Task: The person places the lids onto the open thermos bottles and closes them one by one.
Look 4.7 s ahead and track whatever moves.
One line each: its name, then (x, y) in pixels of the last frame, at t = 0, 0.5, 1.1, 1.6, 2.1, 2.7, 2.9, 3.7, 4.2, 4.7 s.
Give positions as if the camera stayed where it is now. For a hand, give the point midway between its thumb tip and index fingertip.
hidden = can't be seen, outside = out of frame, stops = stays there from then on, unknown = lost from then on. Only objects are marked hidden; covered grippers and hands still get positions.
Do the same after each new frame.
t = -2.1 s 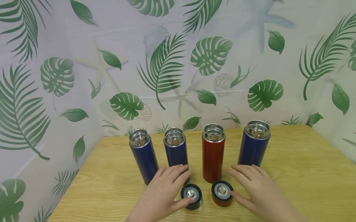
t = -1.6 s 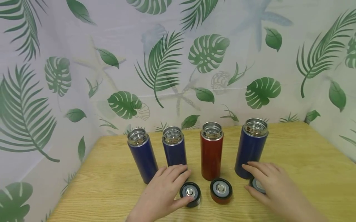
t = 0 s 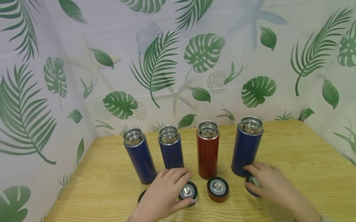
blue thermos lid: (254, 184) (254, 184) (254, 184) (254, 184) (254, 184) (257, 192) (260, 188) (287, 165) (291, 154) (293, 146)
left hand: (198, 180) (202, 181) (221, 173) (241, 163) (255, 155) (254, 154) (255, 155) (255, 154) (253, 150) (251, 141)
right hand: (243, 171) (245, 175) (247, 176) (249, 177) (250, 178) (250, 178) (253, 176) (273, 149) (280, 142) (280, 136)

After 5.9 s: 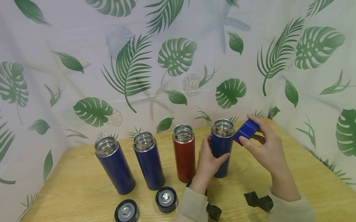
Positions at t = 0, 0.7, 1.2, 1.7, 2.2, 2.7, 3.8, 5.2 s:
blue thermos lid: (246, 133) (235, 132) (227, 136) (226, 136) (224, 137) stops
blue thermos bottle: (221, 149) (222, 161) (221, 164) (221, 166) stops
left hand: (222, 140) (224, 148) (224, 149) (224, 141) stops
right hand: (245, 125) (239, 134) (231, 137) (229, 136) (225, 137) (224, 137) (228, 134) (228, 132)

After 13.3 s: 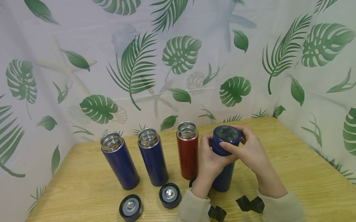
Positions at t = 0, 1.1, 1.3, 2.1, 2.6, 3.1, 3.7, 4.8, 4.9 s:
blue thermos lid: (226, 137) (226, 136) (226, 136) (228, 127) (230, 124) stops
blue thermos bottle: (224, 166) (225, 165) (224, 165) (224, 153) (224, 150) stops
left hand: (229, 142) (228, 142) (227, 141) (223, 143) (212, 148) (201, 147) (194, 150) stops
right hand: (228, 133) (226, 133) (225, 134) (231, 126) (231, 124) (236, 122) (226, 132) (207, 148) (206, 150)

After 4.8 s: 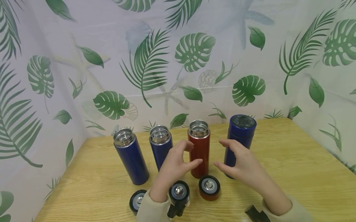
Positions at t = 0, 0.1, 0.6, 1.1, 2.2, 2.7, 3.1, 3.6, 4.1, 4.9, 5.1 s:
red thermos lid: (210, 187) (210, 187) (210, 187) (210, 187) (210, 187) (206, 185) (206, 186) (205, 186) (206, 180) (220, 158) (220, 153)
left hand: (202, 150) (203, 150) (203, 151) (203, 151) (202, 151) (202, 151) (202, 150) (202, 150) (201, 149) (202, 144) (201, 139)
right hand: (219, 148) (218, 150) (213, 155) (207, 163) (204, 176) (204, 180) (205, 181) (206, 182) (207, 174) (218, 152) (219, 146)

